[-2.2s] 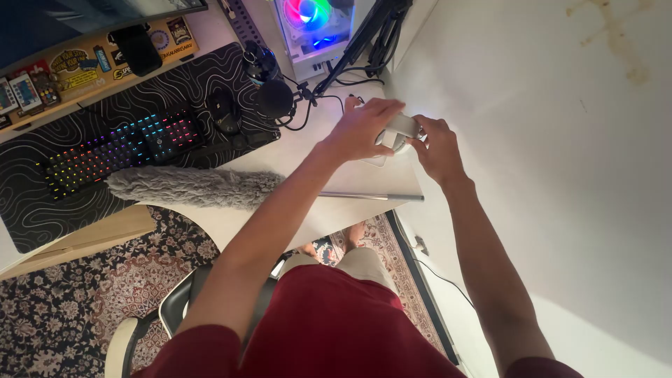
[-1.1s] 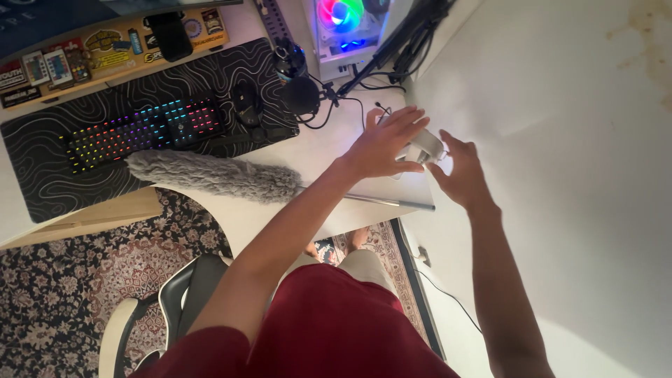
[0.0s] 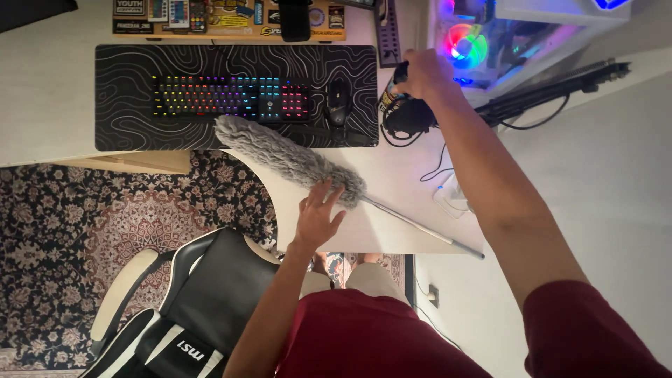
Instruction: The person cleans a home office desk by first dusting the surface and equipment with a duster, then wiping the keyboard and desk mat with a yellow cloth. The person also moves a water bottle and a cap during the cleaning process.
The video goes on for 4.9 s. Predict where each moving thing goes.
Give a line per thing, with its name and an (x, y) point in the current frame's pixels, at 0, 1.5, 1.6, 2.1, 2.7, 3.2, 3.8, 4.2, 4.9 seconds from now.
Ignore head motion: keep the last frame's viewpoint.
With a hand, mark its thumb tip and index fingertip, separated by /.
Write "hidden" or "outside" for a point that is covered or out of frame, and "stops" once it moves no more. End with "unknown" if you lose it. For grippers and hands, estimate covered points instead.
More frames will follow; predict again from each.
printed water bottle with black lid: (397, 89) (377, 67) (379, 93) (347, 240) (324, 242) (334, 241) stops
left hand: (343, 213)/(341, 186) (340, 216)/(338, 189) (339, 217)/(336, 190) (355, 264)/(340, 221) (333, 258)/(324, 228) (326, 272)/(301, 222) (390, 171)/(384, 112) (408, 154)/(402, 96) (402, 144)/(401, 105)
right hand: (393, 92)/(407, 60) (384, 79)/(392, 35) (385, 109)/(390, 63) (347, 260)/(344, 222) (323, 270)/(321, 231) (346, 248)/(358, 214) (577, 98)/(590, 62) (585, 83)/(588, 69) (587, 84)/(587, 77)

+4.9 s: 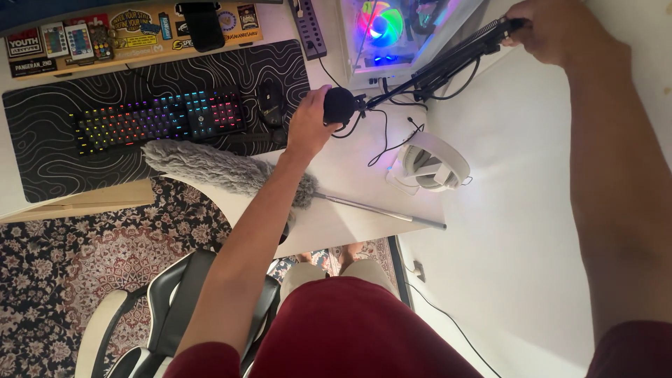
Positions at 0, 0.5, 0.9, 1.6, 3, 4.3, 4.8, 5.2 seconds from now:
gray fluffy duster: (233, 173) (233, 173) (233, 173) (233, 173) (350, 208) (328, 241) (279, 247) (290, 251)
printed water bottle with black lid: (285, 232) (285, 232) (285, 232) (285, 232) (276, 254) (207, 363) (212, 373) outside
black microphone on a boom arm: (338, 106) (338, 105) (338, 108) (233, 214) stops
left hand: (340, 127)/(329, 86) (339, 126)/(327, 81) (332, 128)/(323, 87) (275, 184)/(259, 164) (292, 267)/(266, 241) (223, 369)/(177, 366) outside outside
right hand: (509, 39)/(509, 31) (510, 44)/(509, 29) (518, 49)/(510, 36) (402, 166)/(404, 145) (406, 291)/(408, 290) (380, 317)/(384, 309) (347, 328)/(348, 321) (351, 317)/(352, 311)

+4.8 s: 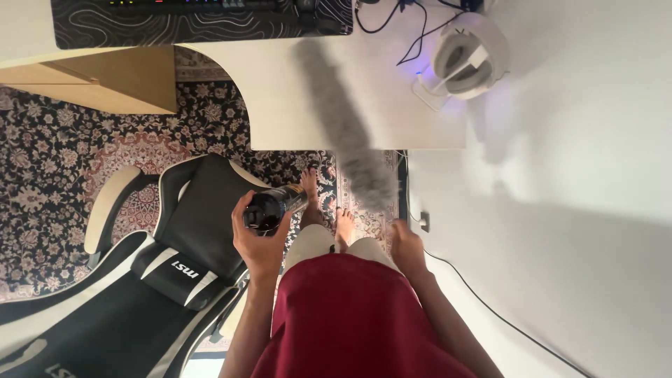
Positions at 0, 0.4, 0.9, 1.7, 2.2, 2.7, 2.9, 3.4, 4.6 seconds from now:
gray fluffy duster: (342, 124) (346, 143) (358, 119) (328, 119) (350, 98) (263, 150) (271, 88) (267, 75) (272, 73)
printed water bottle with black lid: (273, 208) (274, 215) (254, 223) (245, 222) (243, 225) (245, 227) (245, 231) (249, 252) (263, 226)
left hand: (287, 213)/(250, 195) (287, 222)/(249, 203) (265, 228)/(225, 212) (253, 226)/(211, 213) (249, 229)/(205, 220) (250, 230)/(205, 222) (250, 233)/(205, 227) (252, 253)/(206, 251) (264, 228)/(219, 223)
right hand: (388, 230)/(388, 226) (389, 230)/(389, 227) (383, 213)/(387, 213) (379, 200)/(379, 194) (389, 188)/(393, 185) (353, 195)/(355, 194) (356, 158)/(357, 155) (354, 116)/(356, 110) (361, 122)/(367, 103)

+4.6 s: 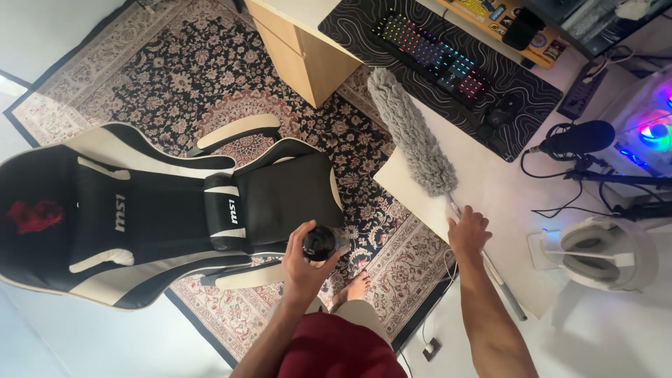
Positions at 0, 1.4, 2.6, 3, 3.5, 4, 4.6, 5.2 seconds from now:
gray fluffy duster: (413, 133) (482, 126) (526, 141) (527, 123) (538, 106) (521, 125) (529, 100) (536, 71)
printed water bottle with black lid: (323, 243) (415, 134) (473, 122) (456, 125) stops
small black rectangular device: (522, 29) (522, 29) (522, 29) (522, 29) (522, 29) (520, 22) (511, 25) (505, 21)
left hand: (336, 252)/(312, 223) (427, 138)/(424, 107) (482, 128)/(490, 94) (460, 125)/(464, 81) (506, 50)/(496, 24) (527, 50)/(514, 13) (511, 52)/(498, 13) (500, 37)/(490, 34)
right hand: (448, 221)/(465, 210) (470, 239)/(478, 236) (480, 242)/(485, 244) (492, 223)/(492, 229) (504, 203)/(505, 208) (481, 213)/(489, 215) (497, 182)/(502, 185) (511, 152)/(514, 153)

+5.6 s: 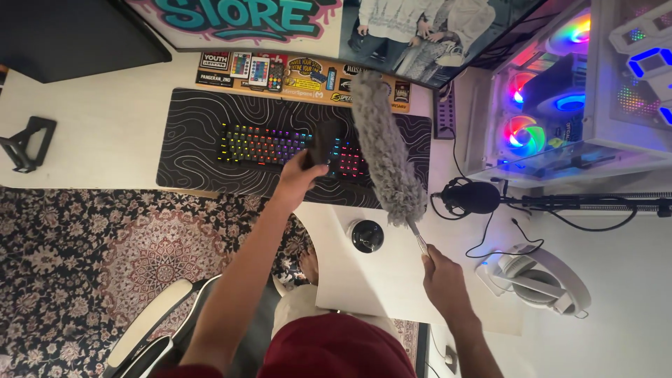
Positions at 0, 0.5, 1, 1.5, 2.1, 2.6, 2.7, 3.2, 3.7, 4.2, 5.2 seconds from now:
gray fluffy duster: (387, 149) (385, 150) (366, 146) (408, 156) (367, 148) (360, 152) (345, 151) (333, 180) (330, 187) (342, 189) (428, 189)
small black rectangular device: (322, 142) (269, 205) (250, 237) (252, 237) (250, 238) (268, 204) (269, 198) (294, 186) (287, 192) (296, 189) (358, 105)
left hand: (325, 169)/(321, 158) (271, 238)/(263, 218) (252, 272)/(248, 249) (250, 274)/(248, 250) (250, 273)/(247, 251) (271, 239)/(263, 216) (273, 230)/(264, 208) (303, 210)/(274, 175) (302, 207)/(272, 172) (307, 208)/(278, 169) (369, 129)/(344, 101)
right hand: (425, 257)/(425, 249) (435, 252)/(436, 245) (426, 239)/(426, 232) (455, 262)/(457, 255) (424, 241)/(426, 238) (418, 248)/(419, 242) (413, 244)/(415, 237) (436, 313)/(436, 288) (455, 329)/(452, 293) (447, 328)/(449, 301) (460, 332)/(465, 318)

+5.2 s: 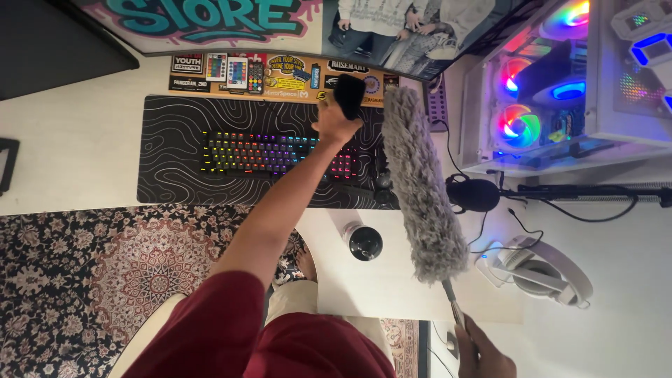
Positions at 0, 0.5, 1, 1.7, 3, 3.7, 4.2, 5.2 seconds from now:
gray fluffy duster: (423, 185) (421, 191) (420, 197) (422, 203) (472, 239) (320, 212) (327, 137) outside
small black rectangular device: (349, 96) (364, 77) (364, 83) (369, 96) stops
left hand: (360, 123)/(332, 94) (377, 99)/(348, 75) (381, 104)/(347, 74) (367, 280)/(355, 225) (464, 294)/(460, 260) (358, 309)/(332, 277) (276, 339)/(251, 333) (280, 346)/(259, 344)

